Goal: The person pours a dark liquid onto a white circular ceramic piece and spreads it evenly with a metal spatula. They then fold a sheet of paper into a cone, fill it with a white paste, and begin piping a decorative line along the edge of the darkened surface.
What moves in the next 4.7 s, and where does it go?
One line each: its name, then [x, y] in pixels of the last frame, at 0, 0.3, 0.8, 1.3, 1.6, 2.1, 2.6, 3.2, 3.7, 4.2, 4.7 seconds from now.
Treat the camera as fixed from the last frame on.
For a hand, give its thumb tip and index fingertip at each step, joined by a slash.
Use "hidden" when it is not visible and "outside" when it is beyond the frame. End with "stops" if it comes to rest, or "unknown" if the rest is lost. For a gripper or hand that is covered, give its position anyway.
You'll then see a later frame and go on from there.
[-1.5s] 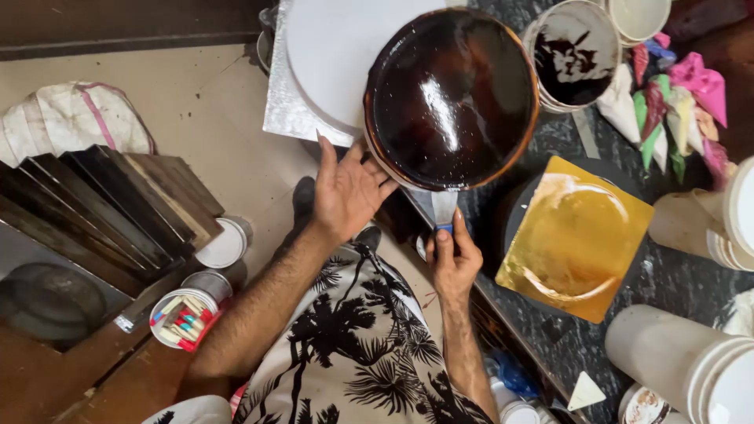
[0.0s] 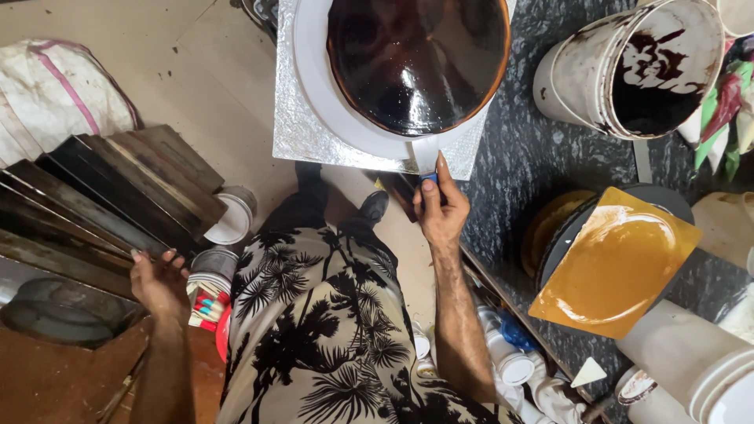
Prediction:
round cake with dark glazed top: [418, 49] [417, 47] [405, 44] [379, 36] [377, 54] [413, 154] [418, 160] [375, 22] [347, 27] stops
metal spatula with blue handle: [425, 151] [425, 152] [425, 153] [409, 168] [415, 197] hidden hidden [408, 165] [388, 119] stops
left hand: [133, 255]/[147, 251] [136, 259]/[149, 258] [162, 260]/[180, 261] [209, 276]/[223, 278] [222, 277]/[232, 286] [231, 282]/[238, 295] [225, 276]/[231, 292] [221, 235]/[231, 240] [216, 234]/[225, 242] [217, 232]/[221, 236] [221, 222]/[227, 232]
right hand: [426, 180]/[438, 154] [426, 178]/[438, 152] [428, 179]/[437, 174] [411, 184]/[422, 185] [415, 209]/[426, 212] [426, 263]/[434, 250] [425, 272]/[434, 255] [410, 180]/[418, 184] [393, 139]/[401, 143] [388, 134]/[397, 142] [390, 146]/[399, 150]

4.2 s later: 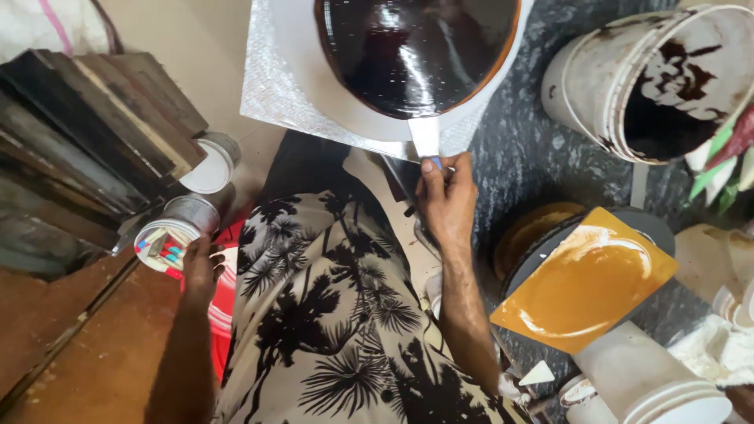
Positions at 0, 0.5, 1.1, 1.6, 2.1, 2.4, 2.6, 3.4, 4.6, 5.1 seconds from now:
metal spatula with blue handle: [425, 134] [429, 142] [429, 144] [457, 244] [564, 369] outside outside outside [607, 243] [587, 236]
square gold cake board: [583, 280] [583, 280] [583, 280] [583, 280] [583, 280] [583, 280] [583, 280] [583, 280] [609, 233] [626, 178]
round black turntable: [586, 261] [586, 261] [586, 261] [586, 261] [586, 261] hidden hidden hidden [538, 183] [571, 146]
left hand: [205, 233]/[211, 237] [211, 223]/[217, 233] [207, 221]/[215, 229] [212, 205]/[217, 214] [289, 170]/[287, 166] [313, 171]/[311, 173] [339, 189]/[335, 189] [425, 231]/[424, 219] [457, 109]/[469, 104] [498, 259]/[502, 219]
right hand: [429, 162]/[438, 172] [430, 178]/[440, 185] [435, 188]/[440, 197] [469, 314]/[474, 303] [519, 395]/[518, 392] outside outside outside [579, 303]/[609, 282] [560, 289]/[591, 274]

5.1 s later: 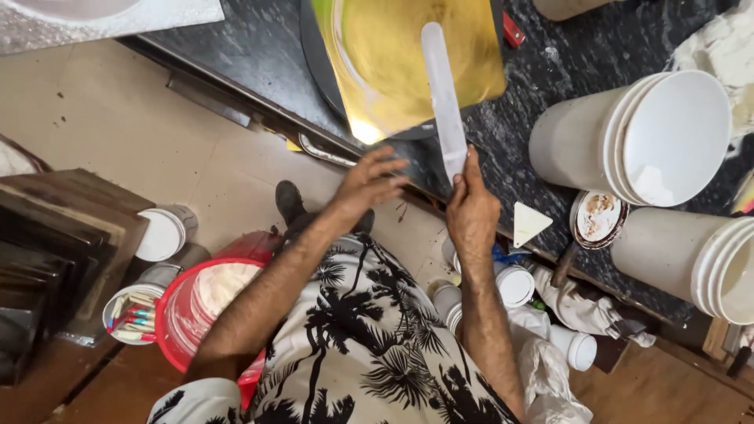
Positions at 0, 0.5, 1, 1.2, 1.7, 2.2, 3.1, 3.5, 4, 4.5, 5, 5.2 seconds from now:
metal spatula with blue handle: [447, 115] [376, 128] [665, 190] [610, 227] [512, 182] [524, 223] [545, 187] [538, 346] [540, 386] [492, 381] [513, 390] [535, 390]
square gold cake board: [406, 41] [424, 37] [454, 43] [391, 84] [254, 234] [365, 216] hidden hidden hidden hidden hidden hidden
round black turntable: [395, 53] [408, 55] [445, 94] stops
left hand: [394, 179]/[388, 147] [355, 145]/[351, 118] [363, 111]/[354, 98] [312, 170]/[305, 140] [257, 294]/[250, 283] [354, 220]/[348, 212] [353, 249]/[349, 243] [456, 289]/[457, 281] [474, 294]/[471, 289] [483, 319]/[485, 312] [656, 336]/[667, 328] [665, 305]/[672, 295]
right hand: [458, 174]/[473, 145] [419, 184]/[424, 151] [602, 253]/[637, 225] [558, 298]/[585, 270] [498, 206]/[498, 206] [511, 219]/[517, 213] [499, 229]/[507, 230] [519, 354]/[530, 344] [503, 387]/[505, 385] [460, 380]/[457, 378] [475, 383]/[470, 381] [492, 383]/[489, 381]

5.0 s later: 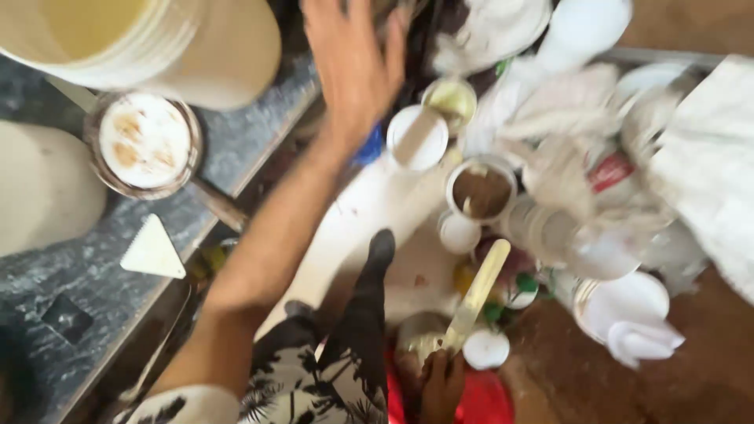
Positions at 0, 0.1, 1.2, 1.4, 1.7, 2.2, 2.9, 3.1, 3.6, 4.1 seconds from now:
metal spatula with blue handle: [474, 304] [474, 287] [379, 217] [428, 270] [394, 258] [102, 343] outside stops
left hand: [396, 30]/[374, 0] outside unknown
right hand: [443, 350]/[436, 354] [441, 340]/[437, 341] [412, 286]/[411, 289] [441, 331]/[442, 319] [440, 316]/[436, 319] [211, 323]/[190, 296] outside outside outside outside

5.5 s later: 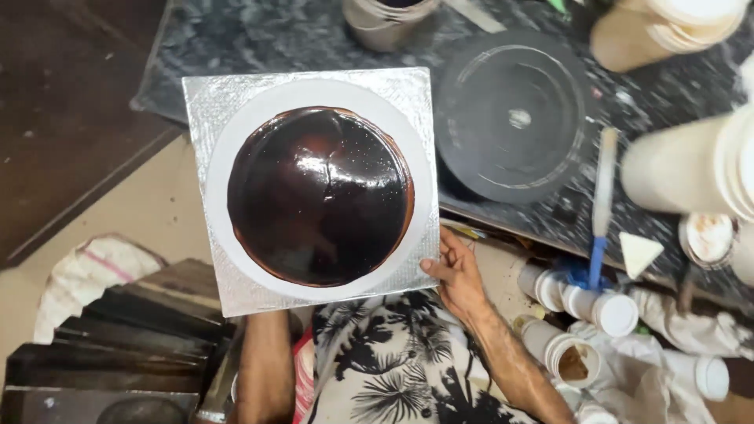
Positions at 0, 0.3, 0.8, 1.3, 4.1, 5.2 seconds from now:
round cake with dark glazed top: [320, 196] [434, 168] [551, 135] [615, 98] hidden [561, 198]
white round cake on square silver board: [313, 191] [427, 172] [534, 143] [588, 112] hidden [547, 189]
left hand: [230, 233]/[288, 208] [307, 185]/[366, 170] [384, 94]/[445, 107] [474, 46]/[498, 67] [444, 155]/[451, 149] [340, 206]/[324, 173]
right hand: [422, 264]/[426, 222] [493, 271]/[502, 236] [554, 250]/[569, 218] [633, 194]/[611, 174] [436, 276]/[439, 269] [403, 239]/[398, 208]

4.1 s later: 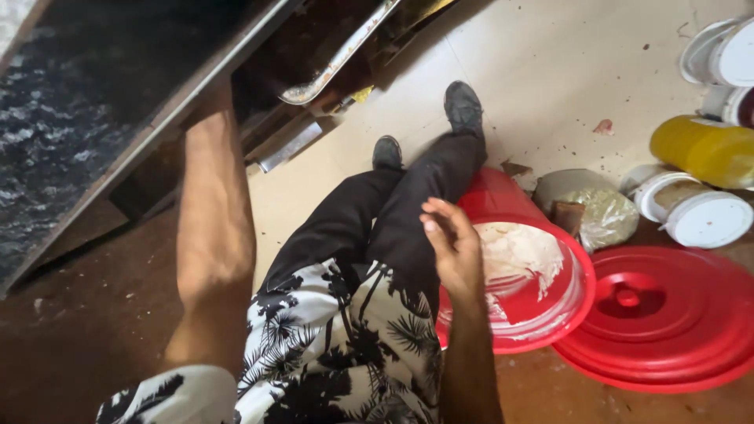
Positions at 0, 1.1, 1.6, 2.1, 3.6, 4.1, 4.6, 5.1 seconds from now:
white sheet of paper: hidden [86, 334] outside outside outside outside outside [70, 407]
left hand: [237, 1]/outside [88, 343]/[73, 292] outside/[4, 377] outside [18, 404]/outside [33, 423]/outside outside outside
right hand: [427, 224]/[430, 203] [97, 398]/[85, 320] outside outside outside outside outside [62, 402]/[41, 404]

